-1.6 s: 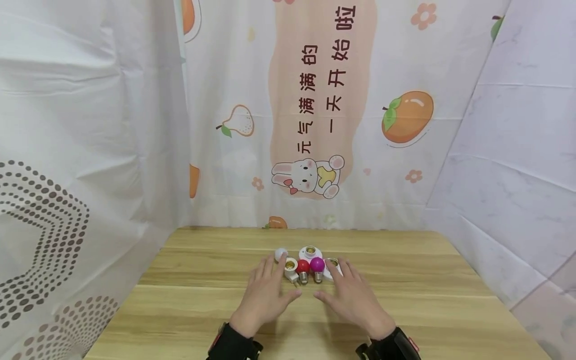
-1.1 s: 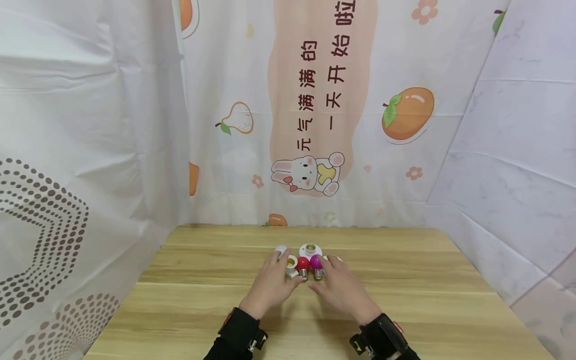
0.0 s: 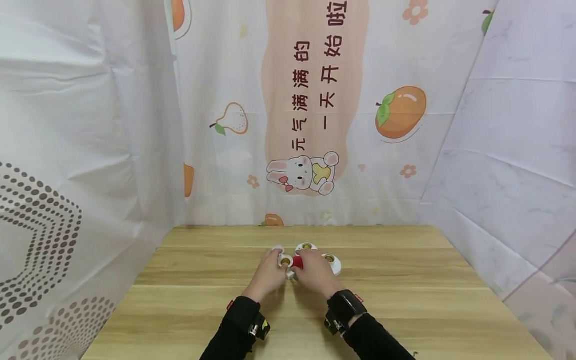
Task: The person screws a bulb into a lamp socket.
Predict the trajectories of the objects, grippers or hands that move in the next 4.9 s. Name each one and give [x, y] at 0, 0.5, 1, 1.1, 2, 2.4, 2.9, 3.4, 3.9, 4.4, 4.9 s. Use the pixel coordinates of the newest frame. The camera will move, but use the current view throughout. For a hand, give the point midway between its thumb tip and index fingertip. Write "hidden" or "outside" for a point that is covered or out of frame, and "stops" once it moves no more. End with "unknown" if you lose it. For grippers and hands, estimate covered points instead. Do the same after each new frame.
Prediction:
white plug-in lamp socket: [286, 264] [285, 265] [285, 266] [285, 266] [290, 268] [295, 269] [299, 274] [300, 281] [299, 281] [295, 283] [295, 284]
left hand: [289, 259] [288, 265] [289, 267] [289, 269] [294, 268] [300, 268] [305, 274] [305, 282] [308, 281] [303, 284] [301, 286]
right hand: [299, 266] [293, 270] [292, 269] [291, 269] [297, 268] [298, 268] [303, 275] [302, 283] [300, 284] [311, 269] [314, 255]

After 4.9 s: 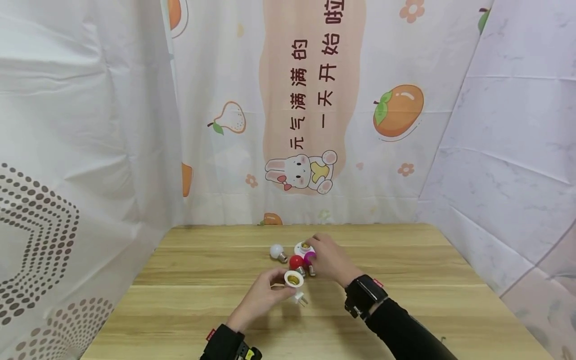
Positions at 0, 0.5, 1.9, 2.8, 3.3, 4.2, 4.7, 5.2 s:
magenta light bulb: [310, 258] [308, 258] [312, 264] [321, 261] [319, 260] [319, 261] [314, 266] [313, 268]
right hand: [313, 254] [311, 258] [314, 268] [318, 264] [320, 261] [319, 261] [313, 267] [311, 271]

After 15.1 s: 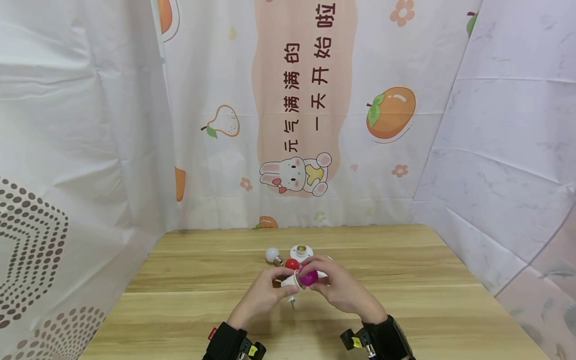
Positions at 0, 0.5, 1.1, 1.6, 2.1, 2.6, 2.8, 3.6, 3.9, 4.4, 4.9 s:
right hand: [310, 285] [309, 285] [307, 282] [306, 279] [307, 275] [306, 274] [305, 272] [307, 282] stops

